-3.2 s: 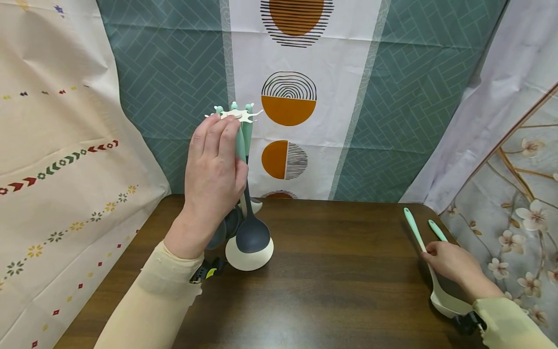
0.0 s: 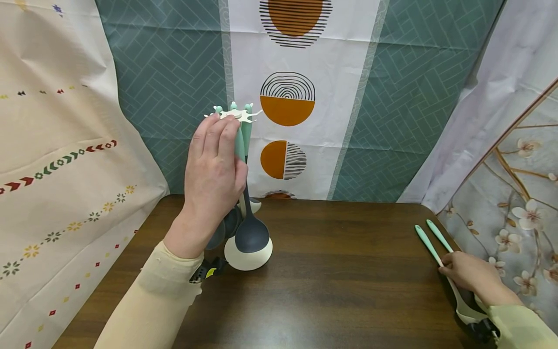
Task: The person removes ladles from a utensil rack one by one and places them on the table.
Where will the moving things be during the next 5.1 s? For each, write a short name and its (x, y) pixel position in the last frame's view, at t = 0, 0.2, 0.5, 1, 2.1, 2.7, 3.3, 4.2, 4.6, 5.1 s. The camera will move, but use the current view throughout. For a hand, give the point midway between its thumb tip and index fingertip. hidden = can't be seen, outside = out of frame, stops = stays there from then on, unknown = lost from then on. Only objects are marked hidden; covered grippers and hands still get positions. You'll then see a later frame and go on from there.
dark gray ladle with mint handle: (248, 197) (248, 197) (248, 197) (248, 197) (248, 197) (248, 197) (248, 197) (248, 197) (248, 197) (267, 185)
left hand: (232, 136) (232, 136) (232, 136) (233, 136) (227, 121) (230, 131) (240, 133) stops

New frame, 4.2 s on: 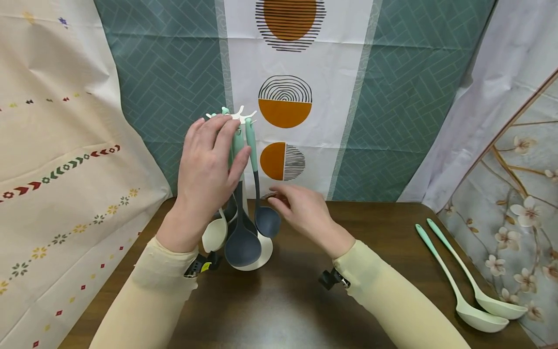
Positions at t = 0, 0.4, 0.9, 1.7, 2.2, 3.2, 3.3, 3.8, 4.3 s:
right hand: (267, 196) (260, 192) (255, 192) (253, 189) (253, 191) (254, 191) (254, 190) (256, 188) (258, 188)

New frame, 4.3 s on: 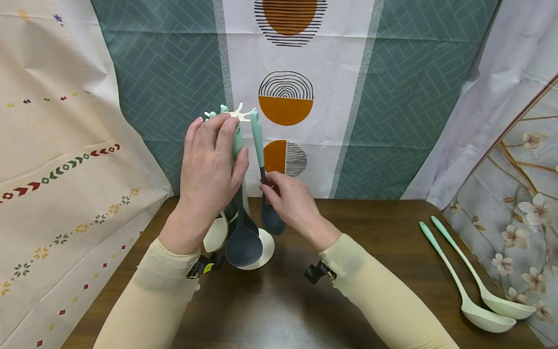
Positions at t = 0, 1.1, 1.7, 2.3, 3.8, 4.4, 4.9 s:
dark gray ladle with mint handle: (263, 178) (282, 183) (293, 191) (306, 202) (323, 215) (331, 217) (340, 221)
right hand: (258, 187) (276, 192) (290, 202) (302, 212) (319, 225) (328, 227) (336, 228)

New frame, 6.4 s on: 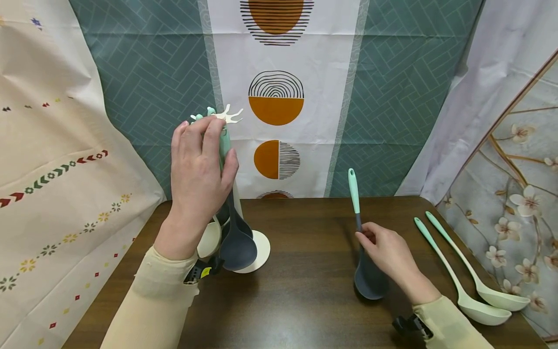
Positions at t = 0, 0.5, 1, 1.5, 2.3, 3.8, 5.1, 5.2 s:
dark gray ladle with mint handle: (360, 233) (368, 235) (373, 239) (379, 242) (390, 250) (411, 259) (420, 263) (420, 263)
left hand: (224, 134) (224, 134) (223, 134) (223, 134) (224, 133) (226, 134) (205, 131) (203, 132)
right hand: (356, 234) (363, 237) (370, 239) (374, 242) (386, 247) (408, 258) (418, 262) (417, 261)

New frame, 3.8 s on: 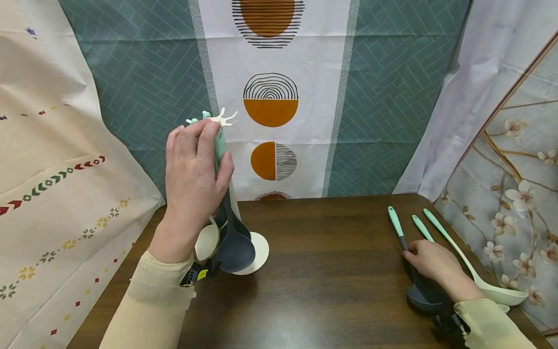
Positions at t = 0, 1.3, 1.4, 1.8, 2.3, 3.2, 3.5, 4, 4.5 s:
dark gray ladle with mint handle: (408, 257) (419, 262) stops
left hand: (218, 137) (198, 134) (196, 135) (188, 136) (188, 140) (201, 149) (199, 146) (202, 148) (204, 148)
right hand: (406, 256) (416, 259) (415, 258) (415, 258) (415, 256) (409, 246) (400, 241) (362, 235) (318, 223)

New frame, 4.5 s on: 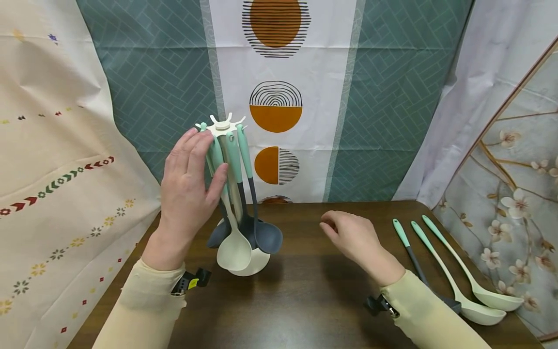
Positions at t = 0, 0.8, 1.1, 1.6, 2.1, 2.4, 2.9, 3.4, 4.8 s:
right hand: (320, 225) (287, 219) (279, 215) (265, 207) (254, 203) (252, 203) stops

